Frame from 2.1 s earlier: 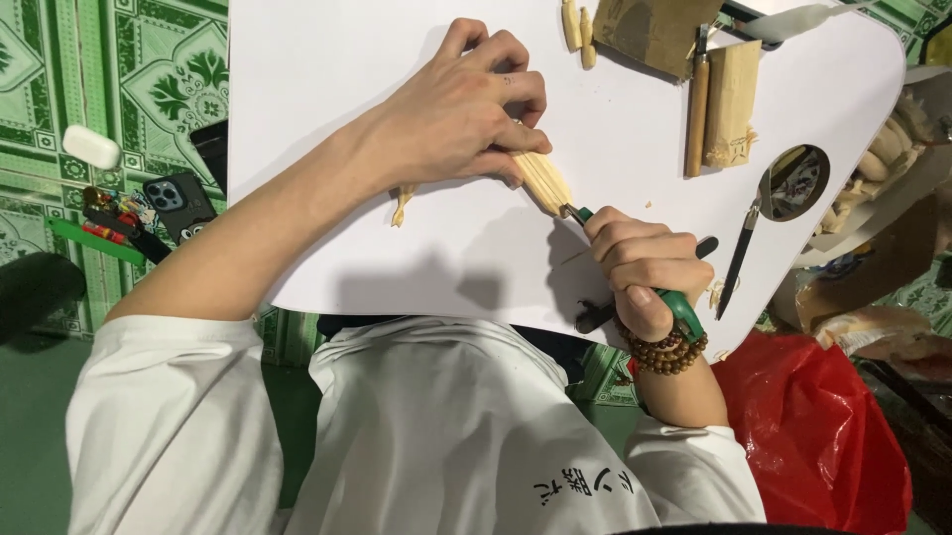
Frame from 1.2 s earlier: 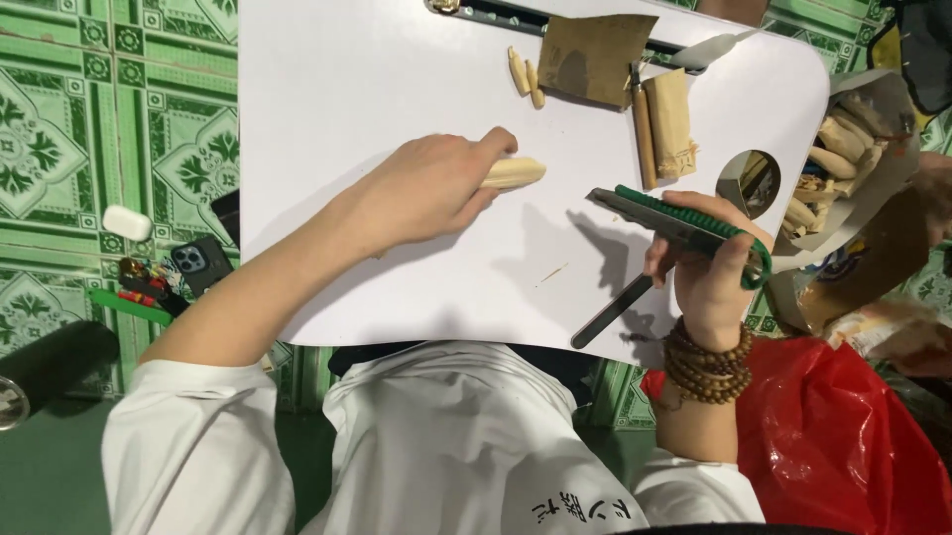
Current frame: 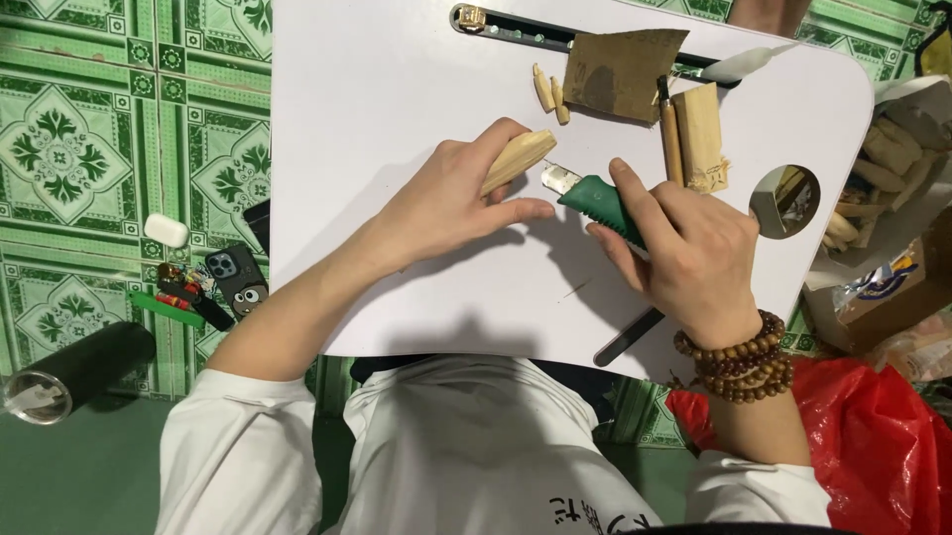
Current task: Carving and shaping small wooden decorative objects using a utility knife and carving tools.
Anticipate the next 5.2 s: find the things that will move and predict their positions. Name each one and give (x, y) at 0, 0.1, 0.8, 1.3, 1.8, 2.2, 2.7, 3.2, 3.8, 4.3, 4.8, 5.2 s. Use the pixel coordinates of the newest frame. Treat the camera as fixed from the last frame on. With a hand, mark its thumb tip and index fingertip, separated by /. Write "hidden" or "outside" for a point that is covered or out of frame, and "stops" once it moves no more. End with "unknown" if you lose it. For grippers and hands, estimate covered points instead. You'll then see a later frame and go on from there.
pale wooden carving blank: (513, 160) (512, 161) (516, 153) (515, 148) (518, 165) (535, 158) (564, 213) (563, 263) (537, 178) (529, 179) stops
green utility knife: (613, 210) (610, 208) (584, 197) (572, 194) (656, 156) (653, 179) (614, 194) (632, 207) (666, 188) (610, 225) (568, 217) (564, 216)
left hand: (549, 210)/(532, 158) (553, 209)/(525, 160) (554, 202)/(508, 153) (547, 196)/(489, 153) (555, 180)/(494, 177) (528, 145)/(542, 166) (573, 216)/(572, 194) (575, 287)/(552, 261) (520, 175)/(548, 170) (522, 176)/(559, 137) (526, 180)/(555, 131) (532, 193)/(548, 141)
right hand: (603, 214)/(614, 166) (590, 213)/(615, 166) (568, 208)/(590, 158) (559, 202)/(584, 165) (643, 164)/(677, 126) (629, 184)/(644, 149) (582, 225)/(575, 200) (563, 277)/(552, 265) (665, 214)/(663, 158) (594, 261)/(605, 222) (562, 261)/(591, 205) (556, 266)/(586, 213)

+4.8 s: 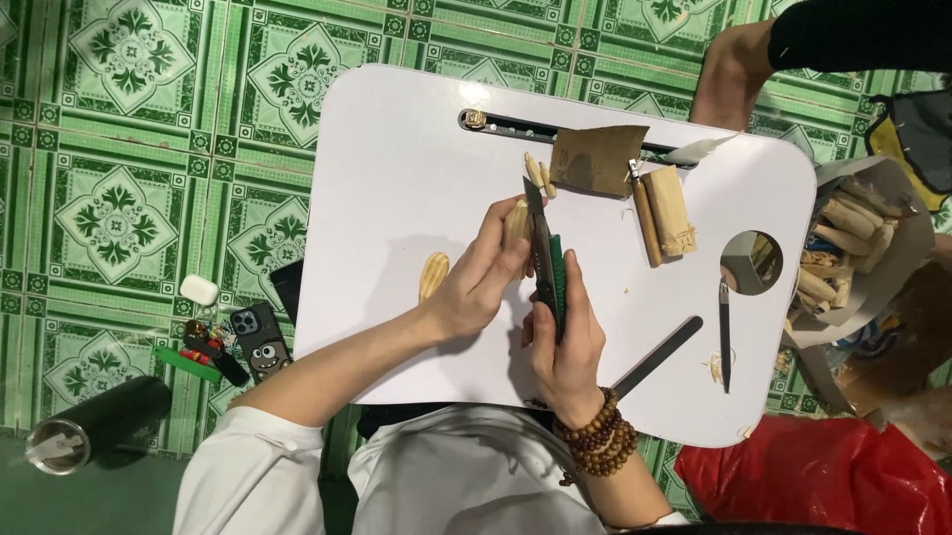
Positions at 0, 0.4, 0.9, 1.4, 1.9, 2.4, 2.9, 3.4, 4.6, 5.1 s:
pale wooden carving blank: (516, 232) (515, 232) (516, 232) (516, 230) (517, 232) (521, 232) (536, 231) (536, 236) (530, 253) (528, 253)
green utility knife: (550, 267) (547, 267) (546, 270) (542, 272) (544, 278) (548, 281) (560, 289) (560, 301) (551, 272) (546, 271)
left hand: (514, 238)/(537, 200) (520, 248)/(533, 208) (526, 248)/(534, 200) (521, 246)/(536, 209) (514, 249)/(534, 223) (521, 243)/(538, 215) (535, 243)/(546, 219) (536, 245)/(544, 229) (536, 243)/(526, 214) (532, 261)/(524, 216)
right hand: (549, 307)/(571, 259) (544, 312)/(568, 266) (540, 315)/(569, 272) (535, 309)/(568, 265) (536, 325)/(563, 279) (543, 322)/(564, 274) (553, 316)/(576, 274) (548, 326)/(580, 276) (550, 298)/(570, 247) (548, 300)/(561, 247)

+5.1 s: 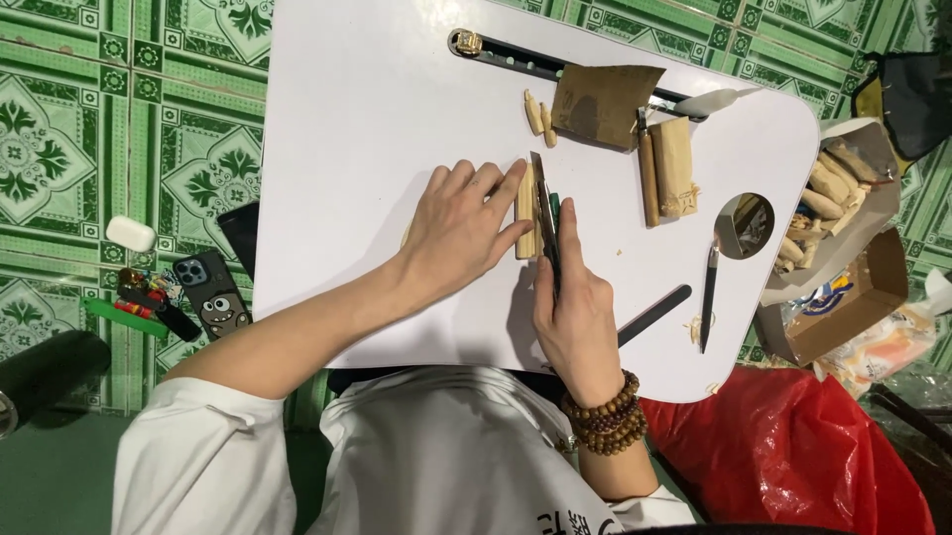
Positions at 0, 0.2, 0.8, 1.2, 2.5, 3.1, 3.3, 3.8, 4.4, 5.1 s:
pale wooden carving blank: (525, 211) (526, 213) (532, 217) (534, 223) (537, 218) (539, 222) (539, 224) (542, 224) (545, 222) (534, 225)
green utility knife: (550, 235) (549, 236) (547, 235) (548, 241) (557, 280) (559, 306) (560, 310) (563, 339) (637, 317) (596, 286)
left hand: (529, 220)/(523, 167) (530, 221)/(524, 173) (533, 266)/(521, 168) (534, 267)/(525, 173) (534, 264)/(525, 175) (532, 271)/(529, 180) (536, 272)/(530, 183) (543, 272)/(532, 175) (529, 224)/(539, 201) (520, 221)/(540, 205)
right hand: (547, 265)/(564, 207) (545, 265)/(560, 208) (544, 269)/(558, 209) (547, 276)/(559, 215) (554, 316)/(567, 262) (556, 341)/(568, 286) (559, 347)/(568, 293) (555, 370)/(579, 322) (629, 337)/(643, 292) (597, 305)/(594, 255)

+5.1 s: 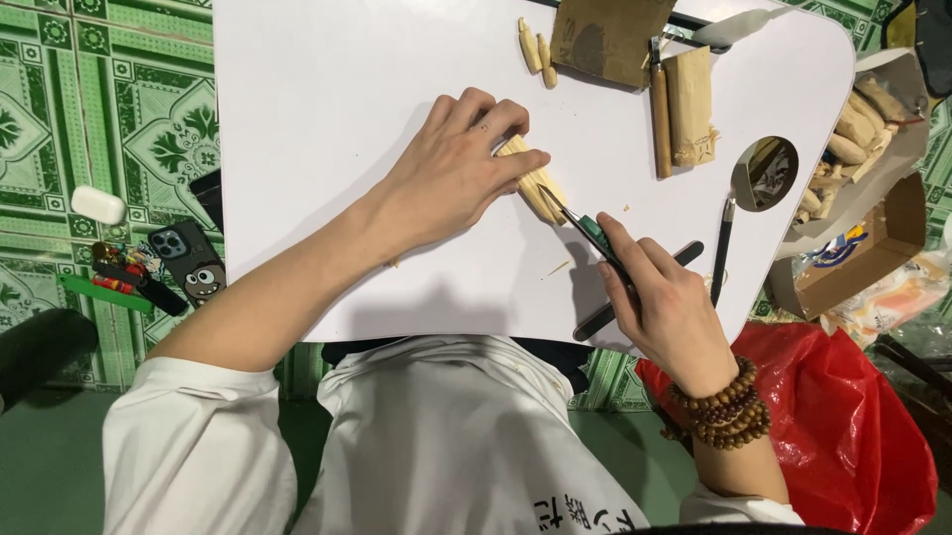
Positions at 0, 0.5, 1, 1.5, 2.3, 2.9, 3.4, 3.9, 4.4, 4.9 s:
green utility knife: (604, 248) (602, 253) (599, 262) (607, 276) (606, 277) (607, 277) (615, 278) (613, 283) (622, 284) (619, 291)
left hand: (519, 178)/(541, 158) (521, 197)/(555, 155) (521, 180)/(557, 165) (521, 181)/(556, 167) (516, 181)/(556, 170) (511, 179)/(557, 171) (516, 178)/(559, 173) (518, 184)/(556, 174) (533, 198)/(556, 170) (528, 197)/(552, 168)
right hand: (604, 269)/(602, 213) (603, 276)/(604, 226) (599, 283)/(591, 224) (602, 298)/(602, 242) (600, 294)/(602, 248) (615, 286)/(593, 254) (608, 293)/(604, 249) (602, 298)/(603, 258) (607, 301)/(603, 253) (613, 313)/(614, 264)

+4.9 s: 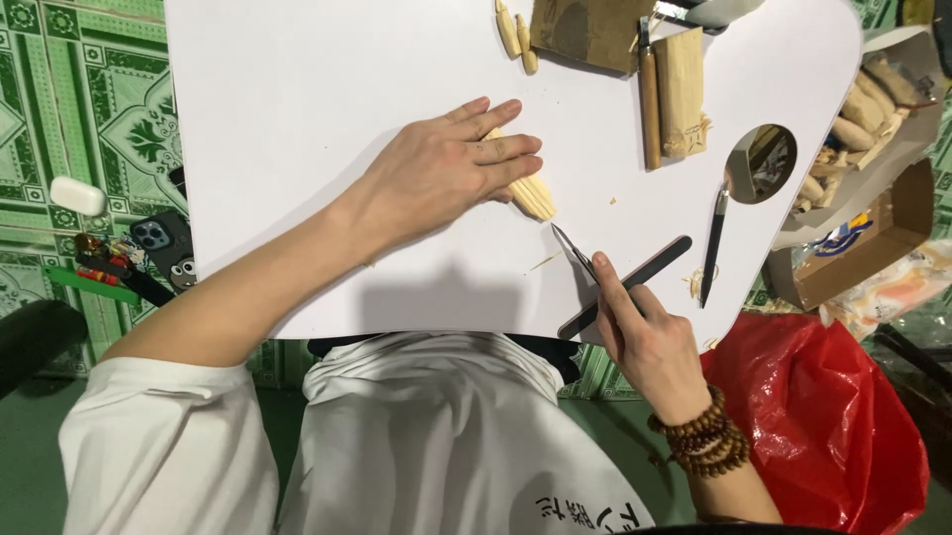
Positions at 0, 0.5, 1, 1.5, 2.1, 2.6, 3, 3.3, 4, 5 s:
pale wooden carving blank: (521, 178) (524, 200) (539, 192) stops
green utility knife: (608, 287) (618, 266) (583, 255) (621, 243) (615, 231) (622, 237) (653, 255) (655, 262) (632, 244) (647, 263)
left hand: (513, 190)/(538, 159) (518, 212)/(535, 156) (512, 191)/(510, 157) (504, 176)/(504, 159) (519, 206)/(531, 163) (523, 207)/(535, 167) (522, 206)/(536, 165) (522, 208)/(537, 165) (523, 206)/(537, 166) (517, 206)/(528, 163)
right hand: (603, 308)/(603, 259) (621, 288)/(627, 231) (577, 266)/(577, 209) (599, 255)/(586, 201) (608, 257)/(577, 193) (649, 246)/(590, 200) (679, 258)/(628, 220) (660, 262)/(628, 227) (638, 241)/(599, 206) (662, 267)/(622, 226)

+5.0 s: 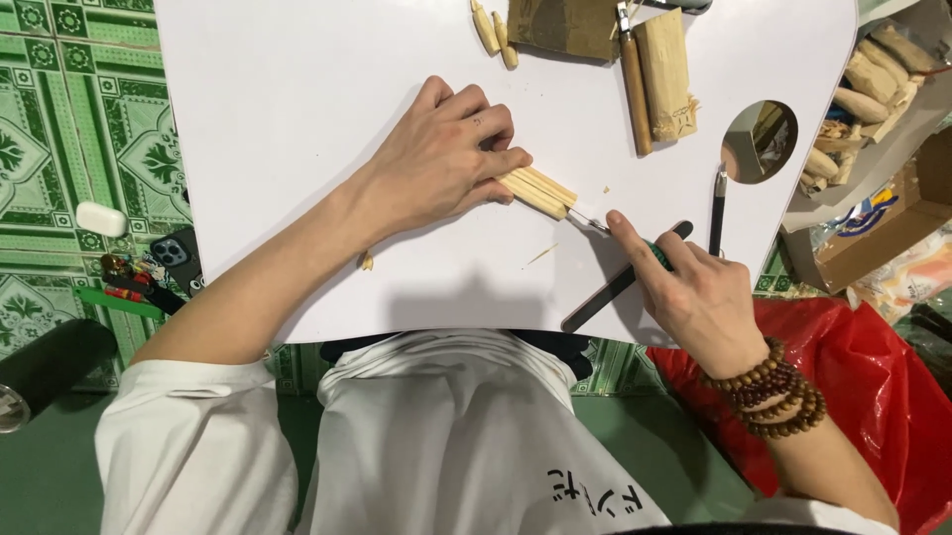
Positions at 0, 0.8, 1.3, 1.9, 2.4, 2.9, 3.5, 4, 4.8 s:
pale wooden carving blank: (535, 189) (555, 174) (549, 240) (519, 270) (508, 210) (461, 157) (483, 178) (478, 176) (489, 185)
green utility knife: (647, 251) (623, 231) (645, 246) (650, 235) (650, 235) (612, 212) (536, 219) (521, 227) (518, 235)
left hand: (511, 202)/(519, 159) (528, 196)/(535, 142) (535, 292)/(532, 211) (517, 300)/(492, 270) (510, 216)/(490, 229) (449, 154)/(488, 147) (497, 201)/(521, 140) (502, 206)/(514, 137) (529, 256)/(522, 151)
right hand: (664, 254)/(618, 215) (619, 243)/(626, 202) (577, 252)/(575, 239) (523, 290)/(515, 272) (527, 226)/(516, 200) (609, 235)/(637, 204) (531, 259)/(574, 190) (509, 258)/(564, 200) (505, 272)/(565, 208)

